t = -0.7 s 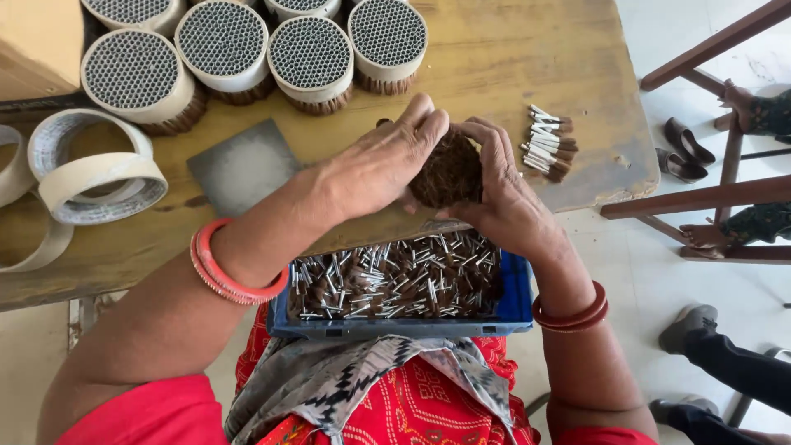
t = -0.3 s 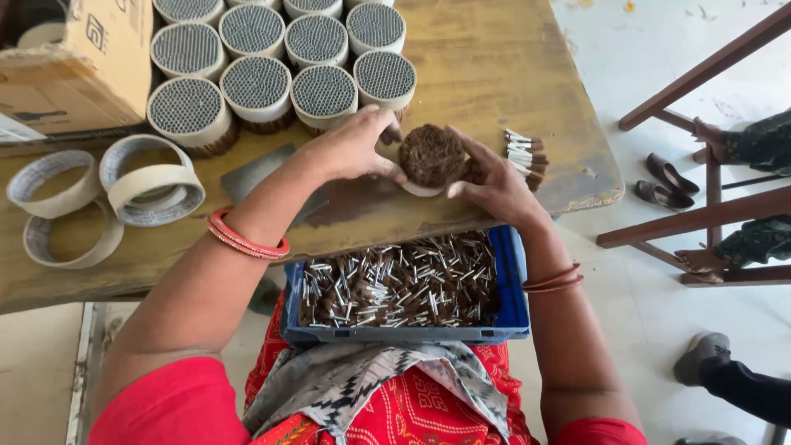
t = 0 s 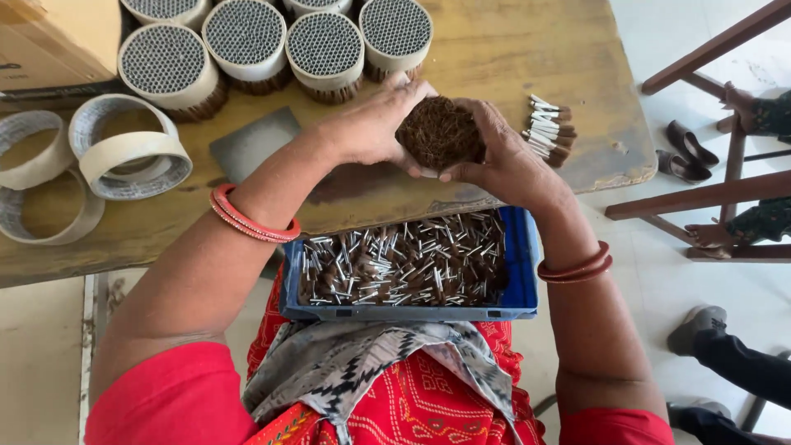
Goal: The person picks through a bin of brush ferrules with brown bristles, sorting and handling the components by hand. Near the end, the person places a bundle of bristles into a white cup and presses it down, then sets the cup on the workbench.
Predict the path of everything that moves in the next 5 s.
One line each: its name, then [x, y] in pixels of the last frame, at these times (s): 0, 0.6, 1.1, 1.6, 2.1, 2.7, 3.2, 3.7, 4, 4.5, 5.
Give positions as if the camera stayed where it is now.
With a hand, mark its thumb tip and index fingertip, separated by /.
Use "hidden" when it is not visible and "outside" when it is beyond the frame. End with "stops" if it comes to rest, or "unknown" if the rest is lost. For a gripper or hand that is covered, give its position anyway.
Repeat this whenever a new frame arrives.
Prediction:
white cup packed with brown bristle brushes: [439, 135] [440, 141] [433, 134] [291, 134] [319, 169] [308, 195] [308, 197] [305, 184] [319, 189] [311, 189] [306, 183]
blue plastic bin of brush ferrules: [408, 262] [408, 262] [408, 262] [408, 262] [422, 270] [419, 266] [418, 267] [420, 272] [417, 268] stops
left hand: [418, 179]/[437, 94] [413, 177]/[404, 105] [409, 183]/[427, 92] [340, 174]/[278, 111] [359, 206]/[287, 135] [332, 227]/[266, 158] [344, 229]/[251, 147] [341, 207]/[281, 156] [355, 221]/[296, 145] [345, 225]/[271, 144] [344, 224]/[265, 142]
right hand: [443, 179]/[453, 102] [453, 181]/[454, 113] [432, 182]/[447, 101] [412, 284]/[381, 252] [380, 247]/[372, 219] [425, 197]/[423, 184] [425, 195]/[426, 173] [425, 195]/[427, 170] [421, 196]/[422, 176] [425, 195]/[425, 181] [425, 191]/[427, 176]

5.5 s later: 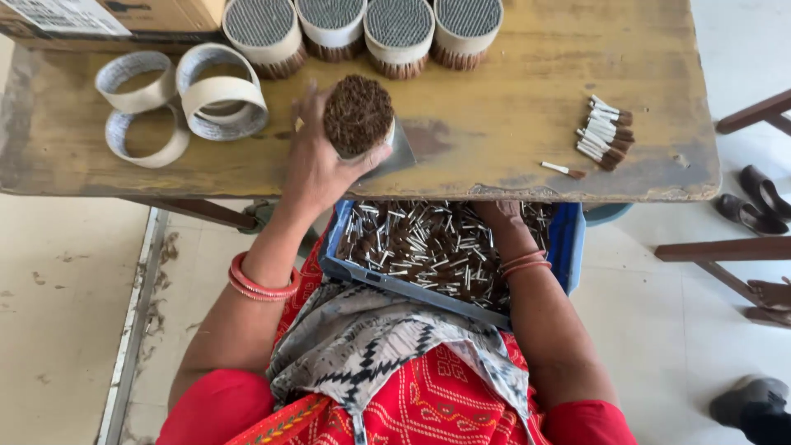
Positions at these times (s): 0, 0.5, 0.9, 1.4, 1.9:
white cup packed with brown bristle brushes: [358, 119] [349, 109] [374, 140] [364, 139] [380, 120]
left hand: [386, 155]/[331, 81] [384, 165]/[343, 78] [395, 181]/[353, 101] [392, 175]/[332, 92] [402, 157]/[360, 80]

